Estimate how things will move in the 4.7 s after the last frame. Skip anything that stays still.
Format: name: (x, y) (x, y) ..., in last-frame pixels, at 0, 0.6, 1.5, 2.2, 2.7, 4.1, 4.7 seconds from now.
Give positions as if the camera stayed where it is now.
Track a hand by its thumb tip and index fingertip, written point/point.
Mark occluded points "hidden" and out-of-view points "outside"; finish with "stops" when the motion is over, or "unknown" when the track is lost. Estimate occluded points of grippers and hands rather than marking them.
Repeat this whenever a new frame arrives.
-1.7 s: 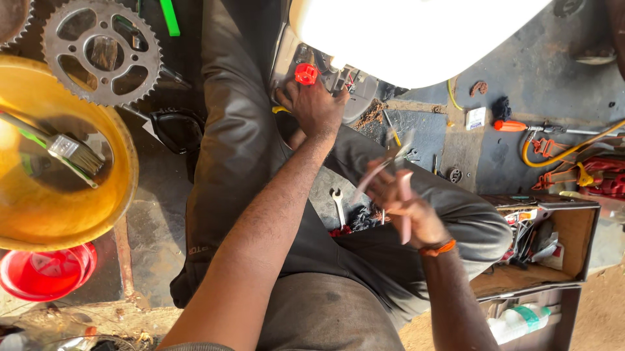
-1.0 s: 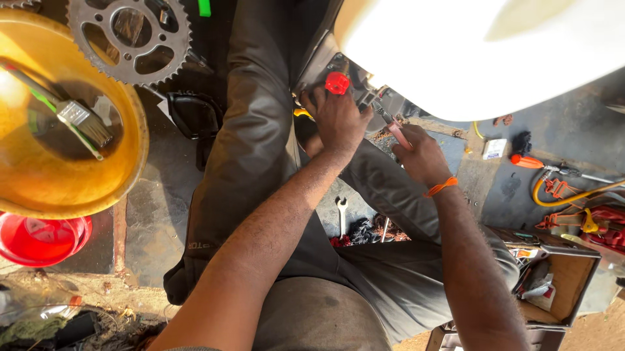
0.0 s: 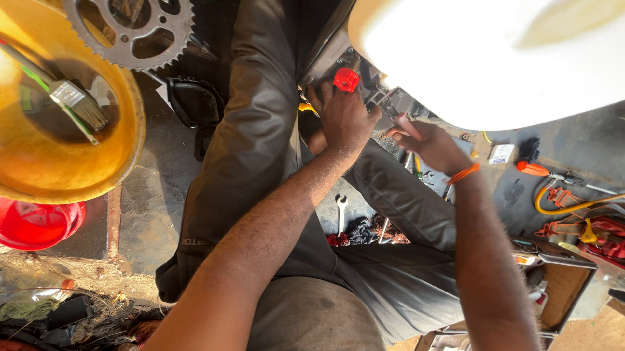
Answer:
right hand: (398, 133)/(395, 132) (391, 138)/(397, 134) (387, 139)/(392, 123) (390, 134)/(393, 133) (393, 141)/(393, 126) (386, 139)/(392, 128) (390, 136)/(398, 119)

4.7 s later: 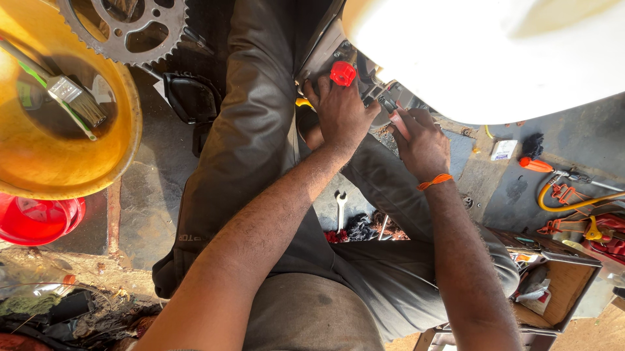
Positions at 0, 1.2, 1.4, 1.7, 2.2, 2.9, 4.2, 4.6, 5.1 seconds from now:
right hand: (389, 131)/(397, 113) (390, 129)/(397, 112) (393, 124)/(391, 130) (399, 120)/(396, 132) (390, 132)/(396, 113) (401, 119)/(393, 138) (390, 136)/(388, 129) (390, 130)/(389, 128) (404, 116)/(393, 131)

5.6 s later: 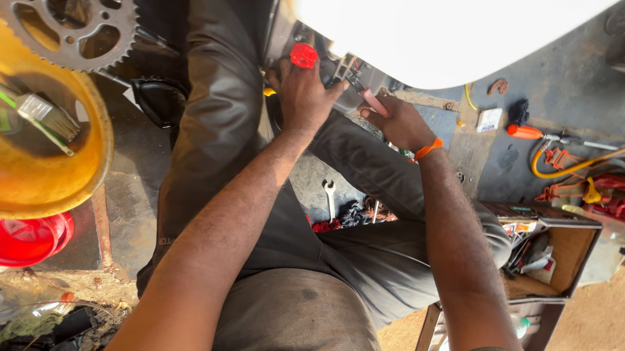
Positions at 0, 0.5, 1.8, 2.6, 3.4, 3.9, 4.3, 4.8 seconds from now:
left hand: (348, 87)/(321, 65) (347, 86)/(317, 57) (348, 85)/(319, 59) (349, 84)/(317, 52) (348, 87)/(318, 65) stops
right hand: (363, 114)/(366, 111) (364, 105)/(365, 116) (369, 103)/(372, 113) (370, 117)/(372, 113) (370, 103)/(371, 119) (374, 109)/(371, 111) (371, 110)/(367, 105) (377, 90)/(373, 111)

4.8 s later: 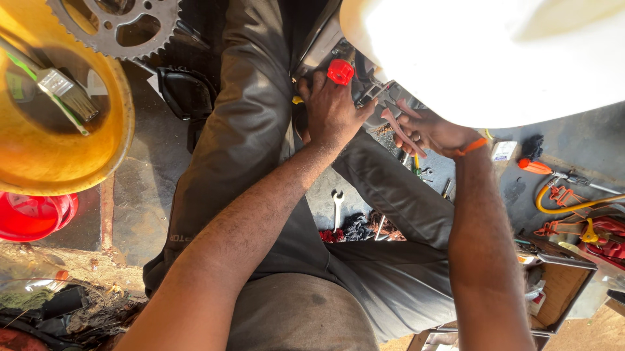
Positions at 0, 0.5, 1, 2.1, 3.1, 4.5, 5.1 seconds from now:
right hand: (402, 110)/(394, 128) (389, 135)/(389, 128) (390, 132)/(396, 126) (394, 129)/(394, 125) (405, 110)/(402, 131) (390, 128)/(397, 117) (398, 124)/(394, 125)

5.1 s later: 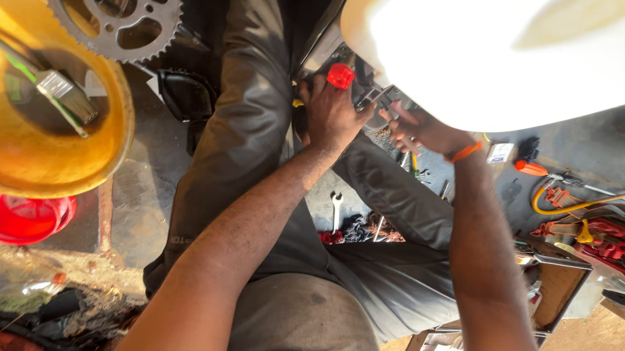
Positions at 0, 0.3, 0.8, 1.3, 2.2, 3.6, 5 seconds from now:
left hand: (373, 104)/(350, 75) (373, 104)/(349, 80) (371, 106)/(348, 85) (373, 106)/(346, 91) (372, 105)/(348, 87) (371, 105)/(348, 73) (375, 103)/(350, 76)

